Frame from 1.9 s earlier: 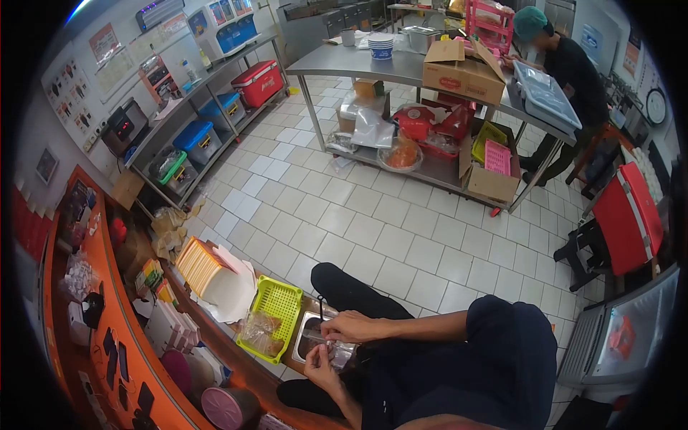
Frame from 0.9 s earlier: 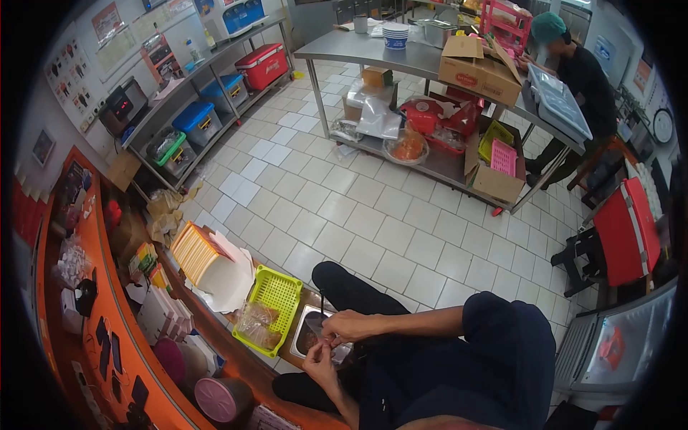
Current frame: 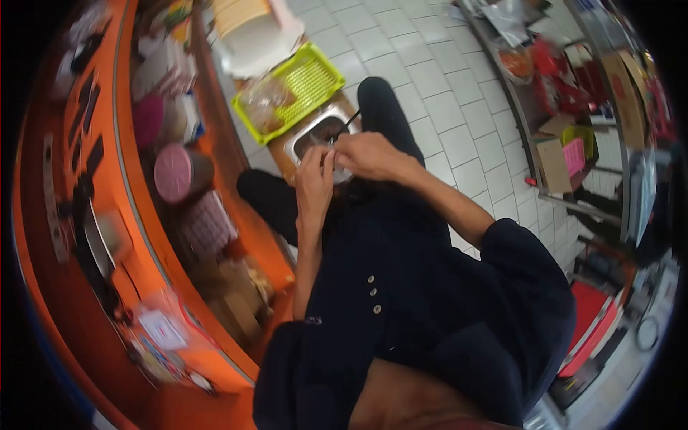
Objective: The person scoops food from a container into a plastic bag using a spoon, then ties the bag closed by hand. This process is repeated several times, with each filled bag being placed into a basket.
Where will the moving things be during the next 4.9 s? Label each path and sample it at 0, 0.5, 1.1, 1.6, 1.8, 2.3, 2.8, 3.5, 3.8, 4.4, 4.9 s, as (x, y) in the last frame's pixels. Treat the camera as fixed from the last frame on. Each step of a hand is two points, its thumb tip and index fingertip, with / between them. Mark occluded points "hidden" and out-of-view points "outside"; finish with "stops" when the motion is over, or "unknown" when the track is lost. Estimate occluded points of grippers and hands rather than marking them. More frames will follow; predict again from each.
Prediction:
black long-handled spoon: (347, 125) (347, 125) (347, 125) (347, 125) (347, 125) (342, 132) (326, 142) (324, 150) (333, 136) stops
small clear plastic bag: (333, 157) (330, 166) (332, 172) (334, 179) (325, 178) (286, 183) (297, 179) (298, 181) (292, 184) (283, 180) (293, 175)
left hand: (329, 149)/(329, 152) (328, 161)/(323, 168) (327, 155)/(332, 156) (348, 189)/(329, 161) (337, 189)/(321, 167) (288, 180)/(287, 171) (295, 174)/(303, 167) (296, 173)/(303, 166) (296, 179)/(298, 170) (290, 176)/(281, 166) (308, 172)/(290, 160)
right hand: (339, 156)/(344, 153) (333, 158)/(342, 156) (343, 155)/(357, 155) (344, 179)/(337, 163) (333, 171)/(330, 161) (353, 124)/(349, 120) (339, 139)/(338, 140) (338, 138)/(334, 139) (346, 129)/(345, 131) (350, 129)/(350, 133) (349, 124)/(347, 127)

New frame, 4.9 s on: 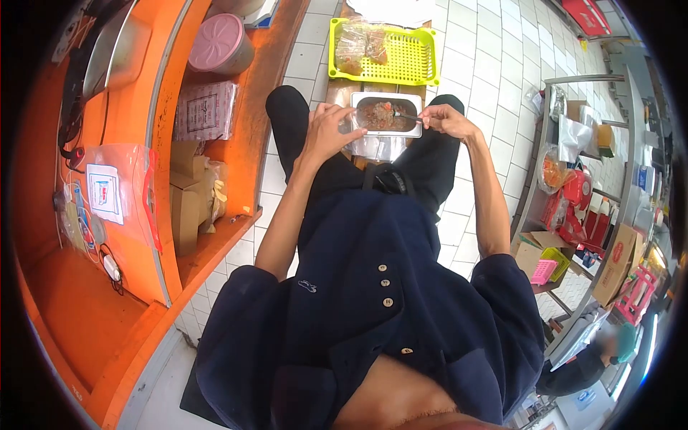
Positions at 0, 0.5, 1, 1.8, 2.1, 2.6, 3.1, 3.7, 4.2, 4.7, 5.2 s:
small clear plastic bag: (348, 124) (380, 117) (381, 110) (370, 107) (378, 116) (394, 117) (386, 122) (386, 117) (389, 115) (387, 52) (379, 49)
left hand: (365, 131)/(354, 109) (392, 133)/(391, 104) (399, 119)/(391, 104) (390, 106)/(381, 88) (376, 91)/(390, 89) (402, 132)/(403, 117) (386, 109)/(386, 107) (385, 110)/(385, 108) (391, 118)/(390, 109) (334, 115)/(331, 104) (322, 124)/(323, 119)
right hand: (424, 120)/(419, 121) (428, 117)/(421, 117) (431, 113)/(427, 109) (440, 123)/(439, 121) (393, 125)/(399, 116) (407, 108)/(408, 105) (399, 113)/(400, 107) (402, 116)/(404, 116) (404, 111)/(406, 112) (394, 35)/(397, 37) (374, 49)/(383, 54)

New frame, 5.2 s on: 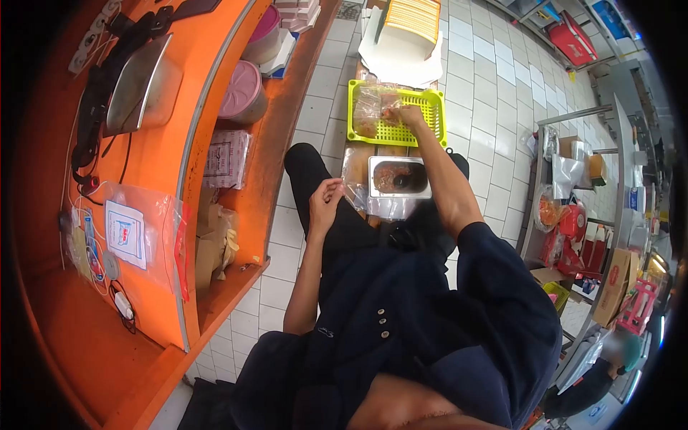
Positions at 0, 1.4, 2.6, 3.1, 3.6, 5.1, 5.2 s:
left hand: (343, 187)/(343, 182) (403, 220)/(401, 217) (416, 216)/(414, 216) (425, 207)/(420, 209) (428, 207)/(421, 208) (430, 201)/(426, 196) (428, 205)/(425, 198)
right hand: (387, 111)/(394, 115) (441, 205)/(439, 204) (401, 318)/(392, 312) (427, 222)/(432, 209) (428, 212)/(429, 205) (437, 217)/(442, 220) (433, 227)/(430, 220)

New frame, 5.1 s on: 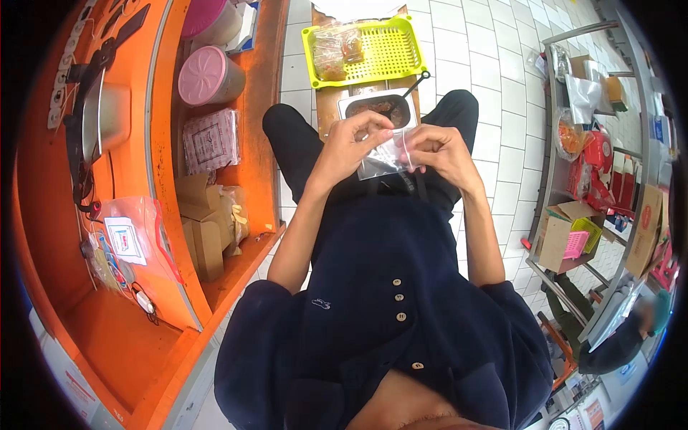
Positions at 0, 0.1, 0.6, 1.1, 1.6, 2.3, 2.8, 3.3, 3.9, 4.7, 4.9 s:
black long-handled spoon: (410, 92) (410, 92) (410, 92) (398, 115) (381, 122) (383, 119) (367, 129) (388, 125) (396, 124) stops
small clear plastic bag: (385, 154) (385, 158) (375, 155) (325, 148) (346, 142) (342, 142) (340, 142) (341, 140) (339, 140) (334, 138) (354, 130)
left hand: (393, 133)/(391, 129) (393, 139)/(392, 131) (380, 168)/(373, 139) (339, 148)/(330, 135) (358, 142)/(353, 134) (353, 140)/(351, 133) (352, 139)/(350, 133) (353, 140)/(351, 134) (351, 140)/(349, 134) (352, 140)/(339, 126) (370, 139)/(356, 118)
right hand: (407, 151)/(414, 154) (404, 164)/(399, 156) (380, 160)/(378, 147) (413, 106)/(415, 91) (397, 124)/(400, 126) (399, 116)/(400, 116) (380, 125)/(382, 124) (404, 120)/(405, 123) (412, 122)/(413, 129) stops

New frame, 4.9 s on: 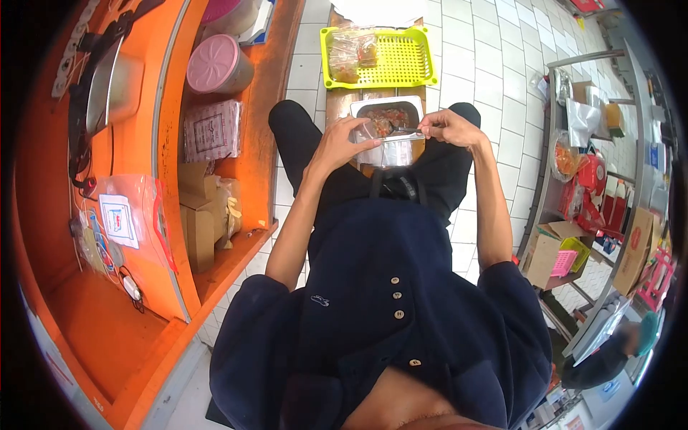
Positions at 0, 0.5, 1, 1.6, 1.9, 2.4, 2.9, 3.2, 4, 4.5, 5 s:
black long-handled spoon: (406, 130) (409, 116) (411, 119) (419, 104) stops
small clear plastic bag: (364, 132) (386, 123) (384, 121) (377, 121) (379, 121) (395, 116) (389, 126) (387, 125) (389, 123) (394, 130) (391, 129)
left hand: (379, 143)/(367, 121) (400, 134)/(398, 111) (399, 126)/(389, 110) (395, 123)/(380, 102) (394, 125)/(384, 101) (384, 128)/(357, 98) (382, 136)/(375, 110) (385, 138)/(381, 113) (387, 123)/(389, 119) stops
right hand: (424, 130)/(422, 134) (429, 115)/(428, 112) (438, 120)/(436, 119) (411, 120)/(413, 110) (388, 126)/(384, 118) (415, 128)/(407, 119) (414, 136)/(405, 125) (414, 135)/(404, 127) (411, 122)/(409, 113) (411, 123)/(414, 120) (406, 124)/(404, 120)

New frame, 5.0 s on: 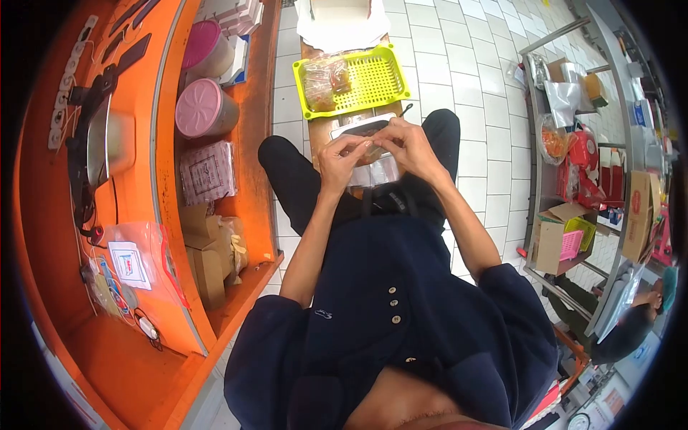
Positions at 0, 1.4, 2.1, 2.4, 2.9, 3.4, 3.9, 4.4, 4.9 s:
small clear plastic bag: (370, 150) (338, 79) stops
small clear plastic bag: hidden (379, 172) (381, 174) (380, 171) (377, 173) (372, 173) (374, 175) (373, 183) (366, 182)
left hand: (369, 143)/(368, 139) (322, 165)/(326, 168) (380, 179)/(378, 176) (385, 174)/(382, 170) (376, 171)/(378, 170) (373, 174)/(367, 178) (367, 178)/(358, 184) (375, 169)/(378, 164) (380, 198)/(370, 170)
right hand: (381, 143)/(379, 140) (384, 174)/(396, 168) (395, 177)/(399, 177) (384, 178)/(390, 177) (382, 175)/(387, 177) (376, 175)/(379, 181) (382, 174)/(394, 177) (392, 179)/(395, 179) (380, 186)/(380, 174)

